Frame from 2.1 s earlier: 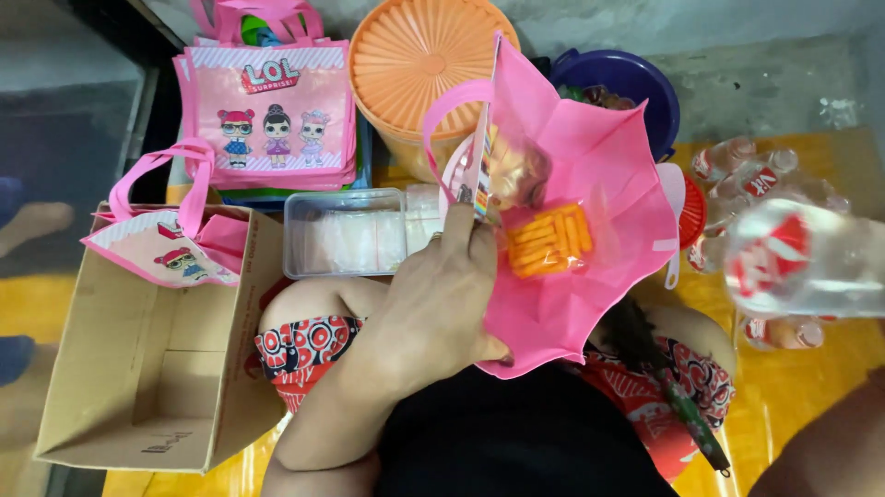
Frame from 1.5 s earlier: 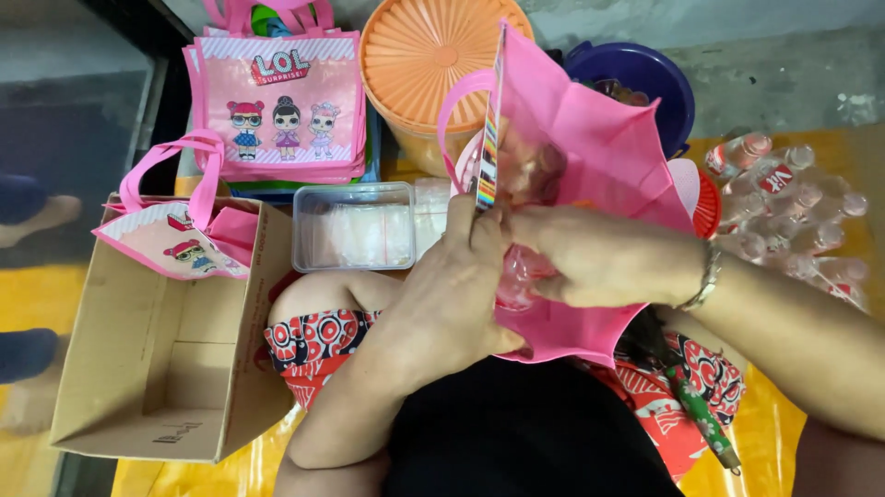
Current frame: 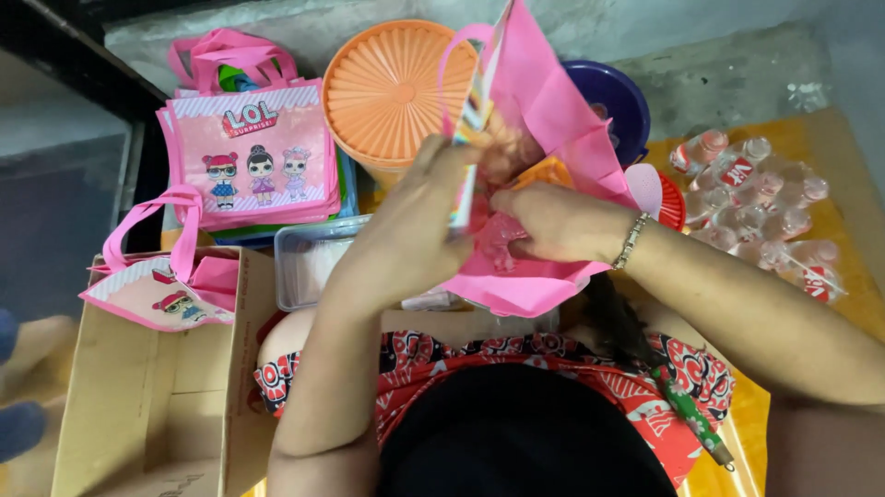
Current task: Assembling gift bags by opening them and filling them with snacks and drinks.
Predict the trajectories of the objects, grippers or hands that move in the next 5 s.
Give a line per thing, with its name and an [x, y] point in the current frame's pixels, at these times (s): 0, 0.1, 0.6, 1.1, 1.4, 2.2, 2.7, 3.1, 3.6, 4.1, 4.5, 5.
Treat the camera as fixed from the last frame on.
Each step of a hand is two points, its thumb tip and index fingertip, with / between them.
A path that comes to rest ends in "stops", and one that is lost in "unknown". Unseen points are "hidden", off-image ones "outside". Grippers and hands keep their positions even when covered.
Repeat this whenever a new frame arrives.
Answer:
pink LOL gift bag: [539, 173] [526, 176] [520, 189] [510, 198] [529, 202] [512, 206] [507, 207] [505, 202] [506, 195] [511, 186] [515, 179] [517, 179]
small water bottle with red label: [498, 242] [488, 244] [477, 254] [479, 252] [482, 250] [485, 248] [488, 249] hidden hidden hidden hidden hidden
clear packet of orange snack sticks: [542, 177] [545, 179] [540, 196] [523, 213] [532, 218] [516, 208] [504, 207] hidden hidden hidden hidden hidden
left hand: [455, 238]/[486, 159] [424, 252]/[463, 177] [438, 253]/[420, 142] [458, 230]/[386, 154] [440, 190]/[390, 158] [468, 176]/[457, 184] [471, 183]/[463, 197] [488, 201]/[485, 212] [496, 204]/[500, 208] [496, 210]/[508, 191] [509, 208]/[509, 183] [520, 227]/[513, 188]
right hand: [514, 248]/[510, 228] [500, 253]/[501, 236] [487, 284]/[461, 232] [521, 241]/[517, 199] [654, 205]/[686, 198] [571, 215]/[567, 209] [547, 184]/[549, 188] [528, 185]/[529, 188] [522, 187]/[521, 190] [520, 185]/[519, 191] [519, 187]/[521, 192] [536, 181]/[522, 199]

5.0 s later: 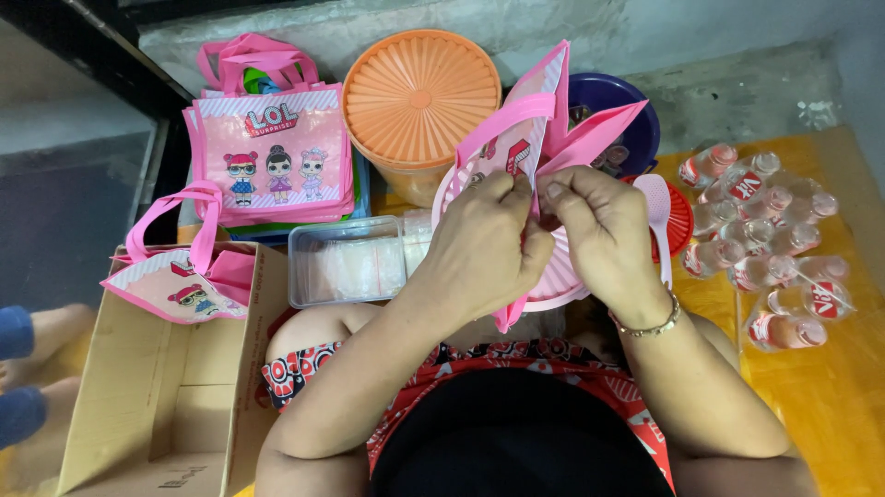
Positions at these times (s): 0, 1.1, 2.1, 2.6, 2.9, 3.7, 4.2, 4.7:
pink LOL gift bag: [532, 179] [531, 215] [540, 209] [541, 213] [532, 224] [526, 236] stops
left hand: [534, 225]/[528, 188] [516, 195]/[508, 205] [510, 286]/[413, 197] [453, 253]/[457, 241] [443, 237]/[422, 263] [460, 283]/[439, 268] [456, 296]/[447, 308] [446, 260]/[435, 268]
right hand: [551, 182]/[537, 199] [543, 173]/[541, 170] [597, 146]/[601, 129] [597, 141]/[613, 127] [586, 182]/[597, 92] [489, 219]/[499, 211] [475, 214]/[510, 211] [467, 230]/[516, 230]

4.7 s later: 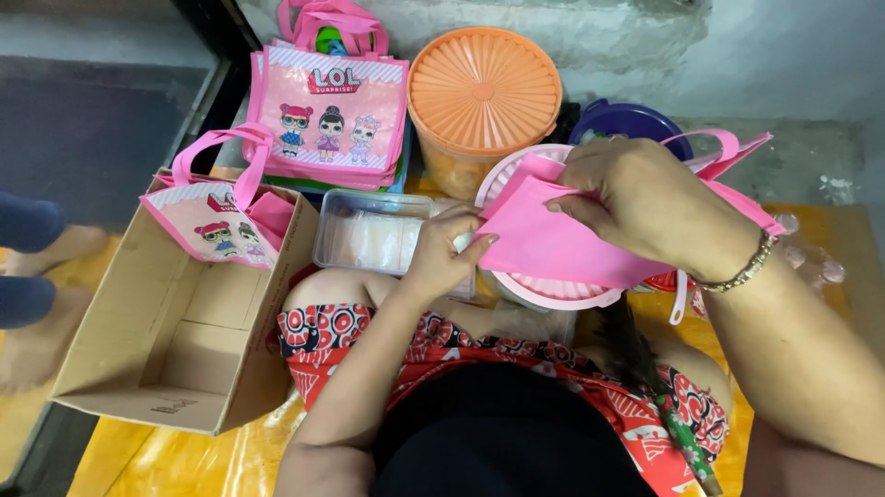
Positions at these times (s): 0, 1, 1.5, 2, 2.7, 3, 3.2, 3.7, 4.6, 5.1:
pink LOL gift bag: [588, 228] [609, 231] [588, 235] [585, 212] [580, 220] [592, 235] [589, 231] [579, 229] [581, 237] [585, 227]
left hand: [498, 238]/[485, 244] [518, 215]/[515, 206] [502, 223]/[501, 210] [490, 187]/[489, 172] [703, 225]/[683, 182] [687, 195]/[670, 181] [682, 177]/[667, 178] [684, 181]/[671, 168] [699, 199]/[671, 187] [684, 160]/[661, 163]
right hand: [546, 203]/[592, 212] [738, 256]/[785, 202] [678, 235]/[681, 203] [675, 209]/[695, 189] [672, 204]/[683, 193] [668, 204]/[682, 196] [641, 230]/[646, 211] [638, 267]/[651, 218] [664, 237]/[677, 208] [651, 284]/[645, 239]

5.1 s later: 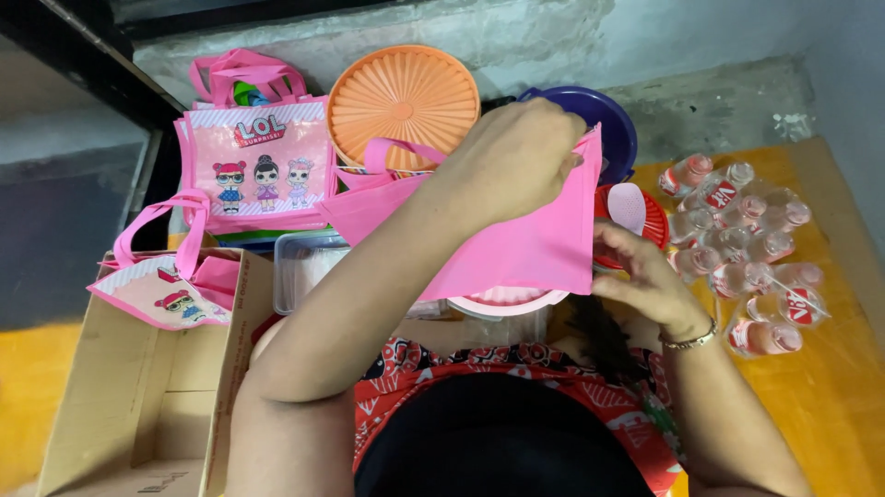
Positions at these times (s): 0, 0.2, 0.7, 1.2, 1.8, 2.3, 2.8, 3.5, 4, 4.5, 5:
pink LOL gift bag: [498, 237] [493, 240] [499, 229] [505, 166] [472, 236] [472, 271] [467, 281] [470, 223] [466, 216] [456, 214] [477, 194]
left hand: [568, 156]/[548, 163] [571, 169]/[546, 170] [527, 173]/[511, 167] [503, 110]/[509, 118] [475, 164]/[487, 194] [435, 226]/[437, 234] [438, 186]/[467, 155] [370, 209]/[370, 245] [478, 188]/[459, 169] [465, 202]/[461, 202] [438, 225]/[444, 230]
right hand: [578, 280]/[568, 234] [570, 243]/[571, 227] [563, 221]/[570, 205] [545, 333]/[589, 207] [585, 209]/[591, 191] [565, 235]/[575, 196] [580, 240]/[561, 227] [578, 164]/[554, 157] [550, 193]/[542, 177] [508, 168]/[505, 171] [551, 113]/[544, 111]

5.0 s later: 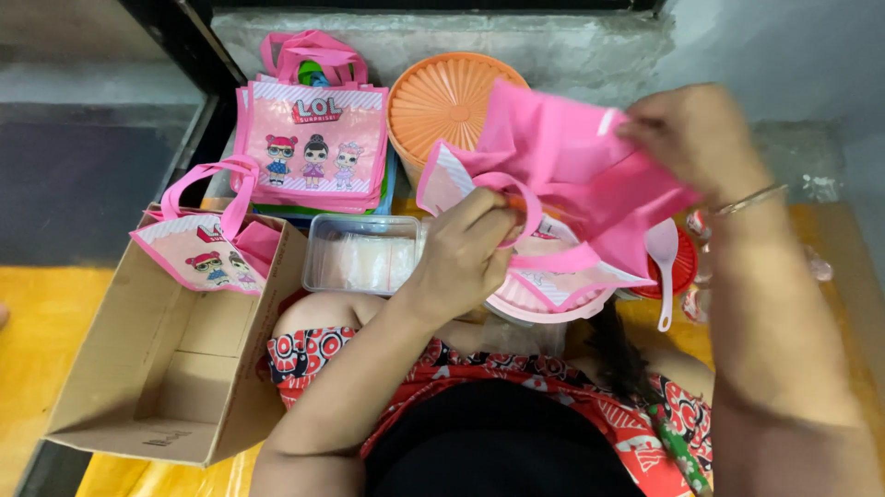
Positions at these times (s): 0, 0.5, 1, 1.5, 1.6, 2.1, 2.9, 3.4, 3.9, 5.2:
pink LOL gift bag: [546, 204] [525, 210] [535, 209] [546, 207] [544, 205] [553, 202] [551, 207] [548, 206] [544, 216] [520, 226]
left hand: [516, 226]/[518, 232] [517, 241]/[521, 247] [518, 234]/[522, 239] [526, 239]/[522, 242] [528, 238]/[523, 244] [526, 237]/[525, 245] [546, 243]/[534, 248] [536, 223]/[531, 208] [547, 233]/[509, 187] [540, 215]/[544, 242]
right hand: [624, 142]/[617, 139] [576, 197]/[583, 195] [631, 188]/[632, 194] [632, 190]/[640, 188] [632, 190]/[632, 186] [683, 159]/[676, 138] [610, 122]/[615, 138] [696, 70]/[700, 45] [599, 137]/[588, 159] [558, 216]/[551, 223]

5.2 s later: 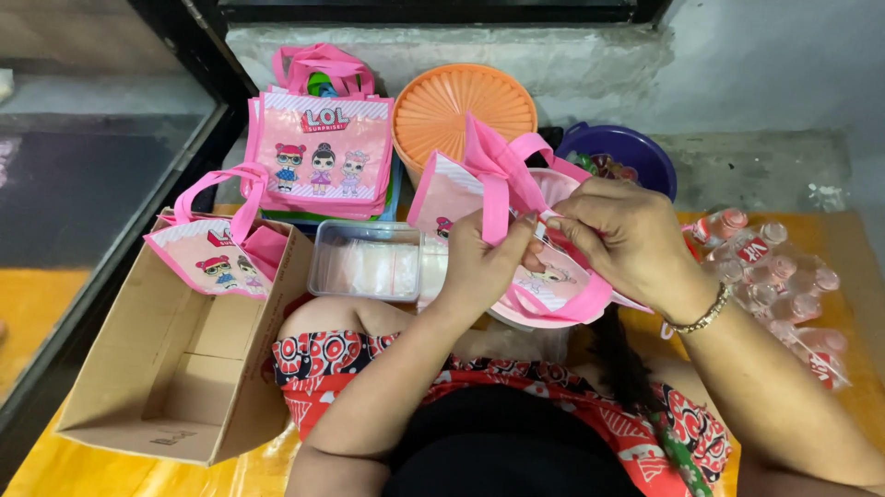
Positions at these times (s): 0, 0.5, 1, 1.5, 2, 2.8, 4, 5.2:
left hand: [539, 217]/[542, 243] [532, 213]/[536, 234] [518, 218]/[521, 243] [523, 214]/[525, 235] [519, 205]/[525, 229] [529, 213]/[529, 223] [529, 220]/[528, 224] [516, 216]/[521, 223]
right hand: [556, 217]/[548, 225] [551, 226]/[547, 229] [535, 242]/[541, 247] [541, 251]/[538, 249] [555, 229]/[540, 235] [550, 240]/[541, 235] [557, 214]/[554, 228] [539, 235]/[550, 238]

